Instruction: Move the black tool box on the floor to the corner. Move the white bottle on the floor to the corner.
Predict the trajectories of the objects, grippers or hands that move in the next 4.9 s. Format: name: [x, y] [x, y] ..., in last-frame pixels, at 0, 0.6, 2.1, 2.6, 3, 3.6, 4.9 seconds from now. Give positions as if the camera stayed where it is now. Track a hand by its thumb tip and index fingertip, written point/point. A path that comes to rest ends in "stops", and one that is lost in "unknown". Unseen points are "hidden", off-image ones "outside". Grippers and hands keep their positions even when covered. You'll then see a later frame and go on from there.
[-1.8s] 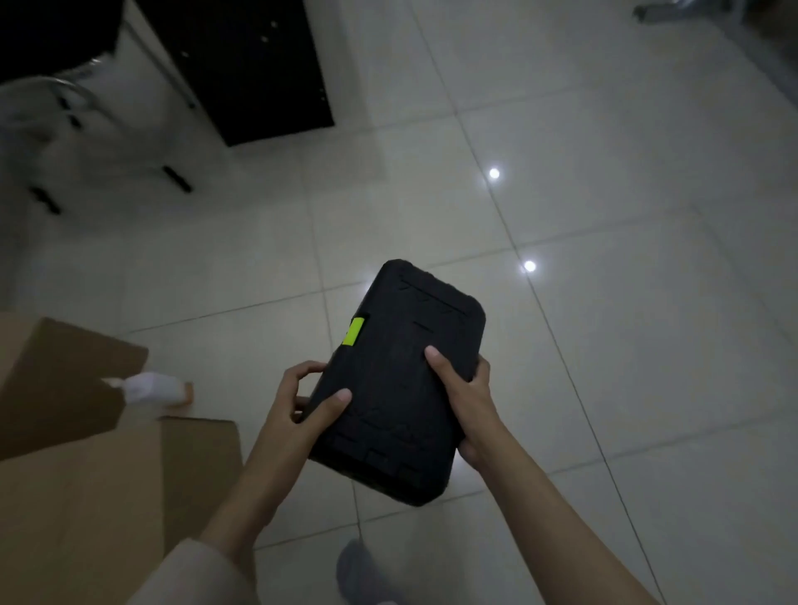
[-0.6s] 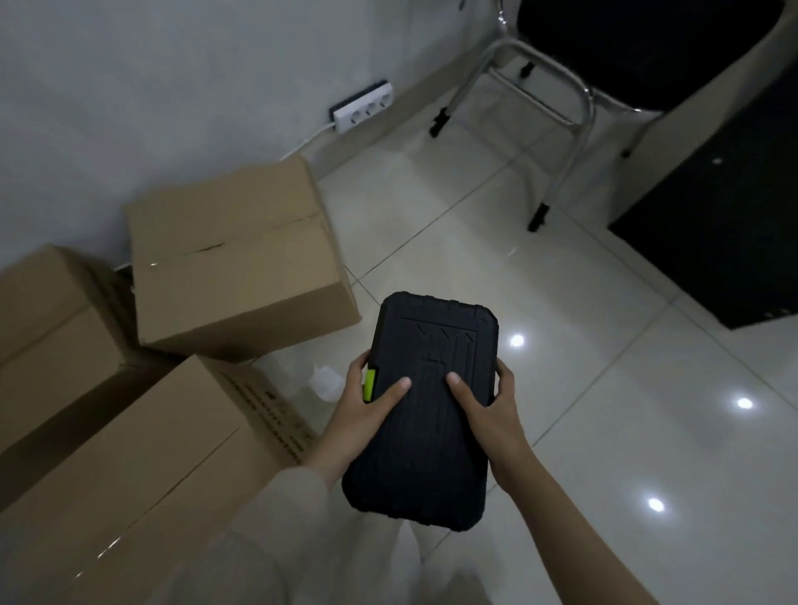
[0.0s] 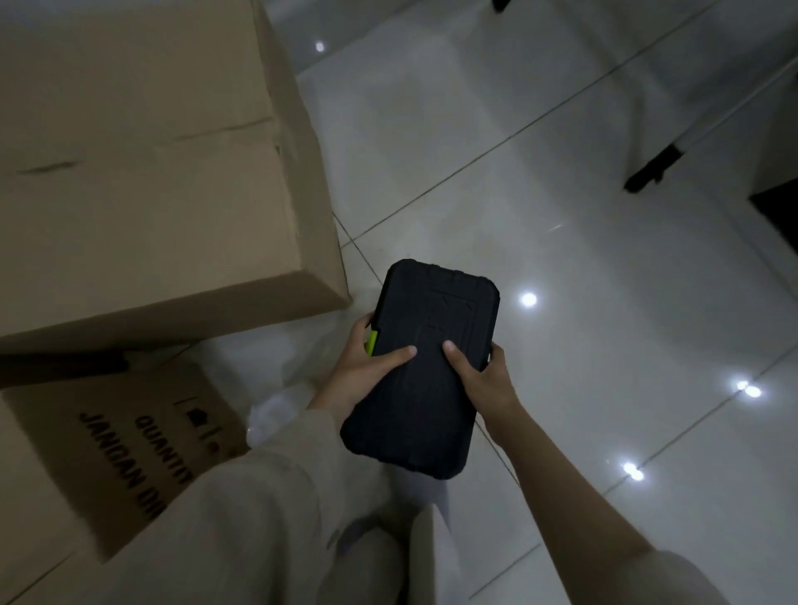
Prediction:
black tool box with green latch: [421, 368] [418, 339] hidden hidden hidden hidden hidden
left hand: [419, 344]/[385, 310] [414, 306]/[394, 294] unknown
right hand: [442, 343]/[471, 335] [449, 325]/[455, 308] unknown

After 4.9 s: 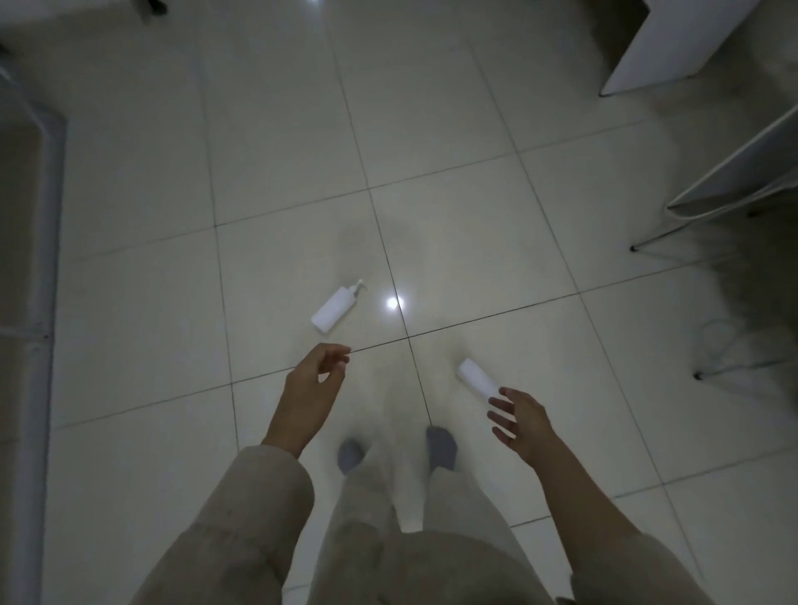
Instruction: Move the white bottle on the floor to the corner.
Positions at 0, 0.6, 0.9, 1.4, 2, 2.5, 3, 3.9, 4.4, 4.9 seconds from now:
white square pump bottle: [334, 308] [334, 308] [334, 308] [334, 308] [345, 320] [404, 302] [696, 487] hidden hidden hidden
translucent white pump bottle: [479, 379] [479, 379] [479, 379] [465, 350] [400, 321] [432, 322] [765, 584] hidden hidden hidden
left hand: [342, 363]/[354, 351] [377, 320]/[385, 317] [377, 333]/[384, 330] [366, 333]/[368, 324] [350, 327]/[334, 313] [415, 312]/[405, 286] [694, 541]/[683, 409] unknown
right hand: [504, 394]/[497, 393] [464, 366]/[477, 370] [463, 364]/[482, 371] [442, 350]/[453, 346] [388, 334]/[407, 313] [422, 329]/[457, 315] outside unknown

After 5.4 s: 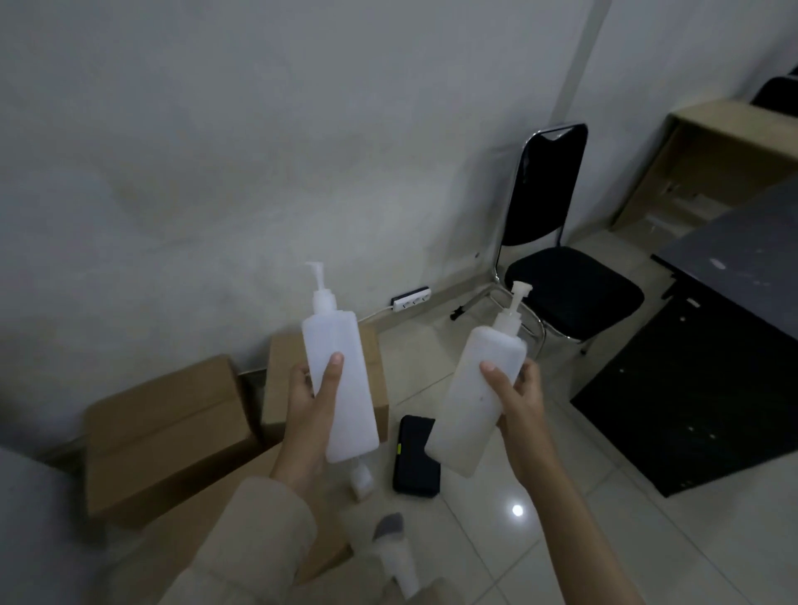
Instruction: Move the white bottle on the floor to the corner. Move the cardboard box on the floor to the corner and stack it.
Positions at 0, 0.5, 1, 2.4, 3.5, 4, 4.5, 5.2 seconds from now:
white square pump bottle: [340, 382] [422, 273] [445, 280] [416, 394] stops
translucent white pump bottle: [475, 397] [503, 291] [512, 291] [436, 387] stops
taped brown cardboard box: [199, 530] [199, 530] [199, 530] [199, 530] [199, 530] [253, 547] [234, 550] [154, 446]
left hand: [337, 355]/[327, 353] [438, 269]/[405, 269] [458, 280]/[428, 278] [422, 398]/[411, 394] [256, 520]/[250, 512] [207, 566]/outside [169, 563]/outside [52, 464]/outside
right hand: [486, 371]/[498, 354] [498, 280]/[518, 255] [510, 290]/[506, 265] [435, 396]/[449, 379] [338, 469]/[335, 463] [295, 488]/[308, 472] [279, 483]/[292, 463] [204, 389]/[217, 368]

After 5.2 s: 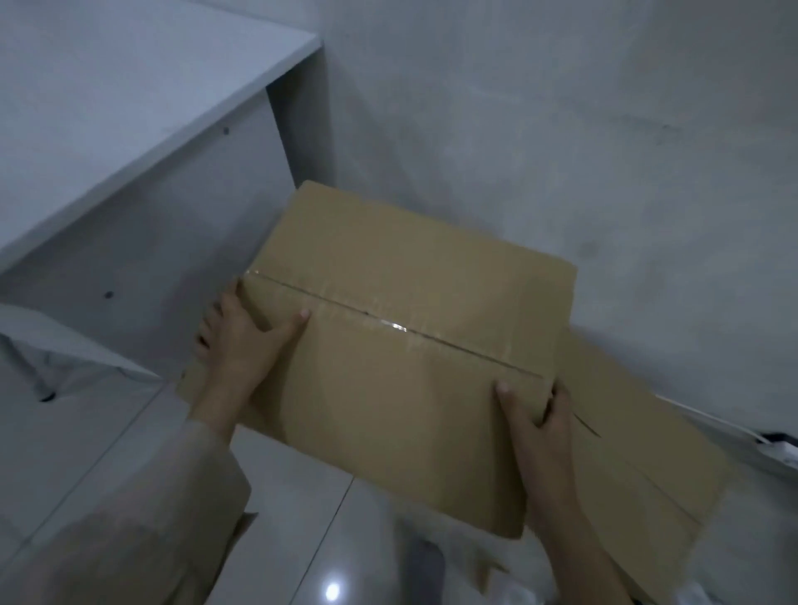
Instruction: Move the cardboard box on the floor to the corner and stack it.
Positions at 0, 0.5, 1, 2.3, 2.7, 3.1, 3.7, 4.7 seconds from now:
taped brown cardboard box: [387, 347] [399, 306] [407, 300] [409, 391] stops
brown cardboard box with split seam: [636, 468] [636, 468] [636, 468] [607, 445] [609, 447] [749, 438] hidden outside
left hand: [304, 307]/[231, 275] [364, 242]/[318, 205] [371, 224]/[327, 190] [588, 413]/[565, 368] [575, 416]/[557, 365] [680, 382]/[652, 325] outside outside
right hand: [503, 383]/[537, 361] [505, 291]/[536, 288] [508, 276]/[536, 275] [691, 532]/[721, 543] [682, 522]/[706, 538] outside unknown

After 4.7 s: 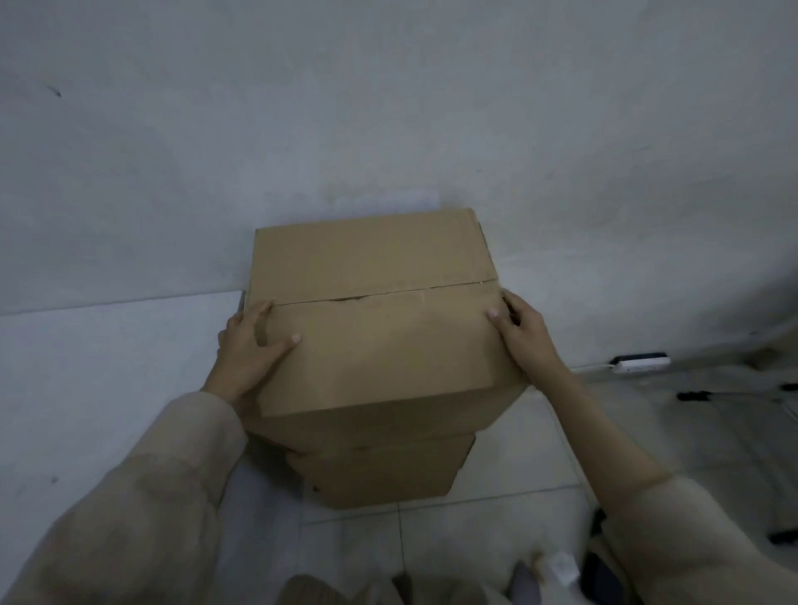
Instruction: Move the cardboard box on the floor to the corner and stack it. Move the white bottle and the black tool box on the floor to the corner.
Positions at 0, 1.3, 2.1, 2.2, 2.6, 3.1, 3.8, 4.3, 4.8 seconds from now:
white square pump bottle: [636, 496] [636, 496] [636, 496] [636, 496] [636, 496] [636, 496] [626, 501] [548, 449] [474, 414]
brown cardboard box with split seam: [377, 318] [352, 322] [456, 343] [456, 343] [456, 343] hidden hidden hidden hidden
left hand: [302, 333]/[272, 299] [357, 391]/[360, 316] [678, 429]/[671, 413] [722, 441]/[708, 427] [738, 470]/[745, 464] [630, 485]/[634, 482] [610, 500]/[620, 476] [548, 460]/[549, 435] [477, 421]/[466, 397]
right hand: [491, 309]/[494, 290] [466, 373]/[441, 318] [728, 496]/[723, 467] [774, 522]/[764, 497] outside [671, 533]/[673, 520] [617, 499]/[641, 486] [546, 454]/[568, 436] [515, 484]/[506, 461]

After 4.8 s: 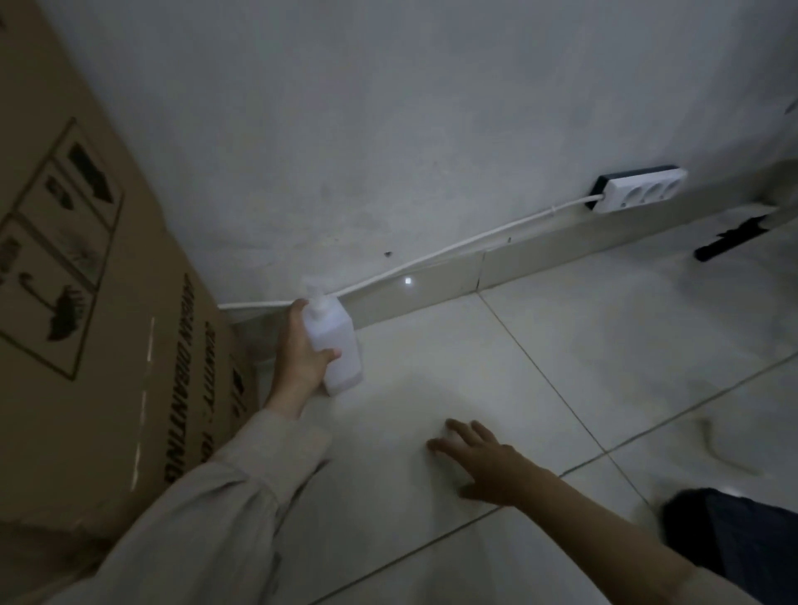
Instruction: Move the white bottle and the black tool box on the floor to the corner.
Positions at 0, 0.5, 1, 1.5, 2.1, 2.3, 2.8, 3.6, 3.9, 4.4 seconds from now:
white square pump bottle: [333, 343] [321, 328] stops
translucent white pump bottle: outside outside outside [795, 424] [564, 384] [474, 382] [342, 361] [299, 339] [271, 335] [279, 331]
left hand: [339, 356]/[306, 307] [332, 346]/[292, 294] [479, 369]/[489, 346] [653, 407]/[677, 401] [601, 396]/[567, 320] [502, 381]/[475, 325] [346, 356]/[316, 316] [320, 357]/[272, 330] [296, 343]/[244, 322] [291, 347]/[248, 339]
right hand: [459, 488]/[428, 436] [471, 494]/[437, 444] [722, 409]/[716, 367] outside [599, 330]/[603, 317] [523, 344]/[530, 305] [426, 477]/[413, 425] [431, 481]/[418, 429] [433, 482]/[419, 430] [442, 490]/[426, 436]

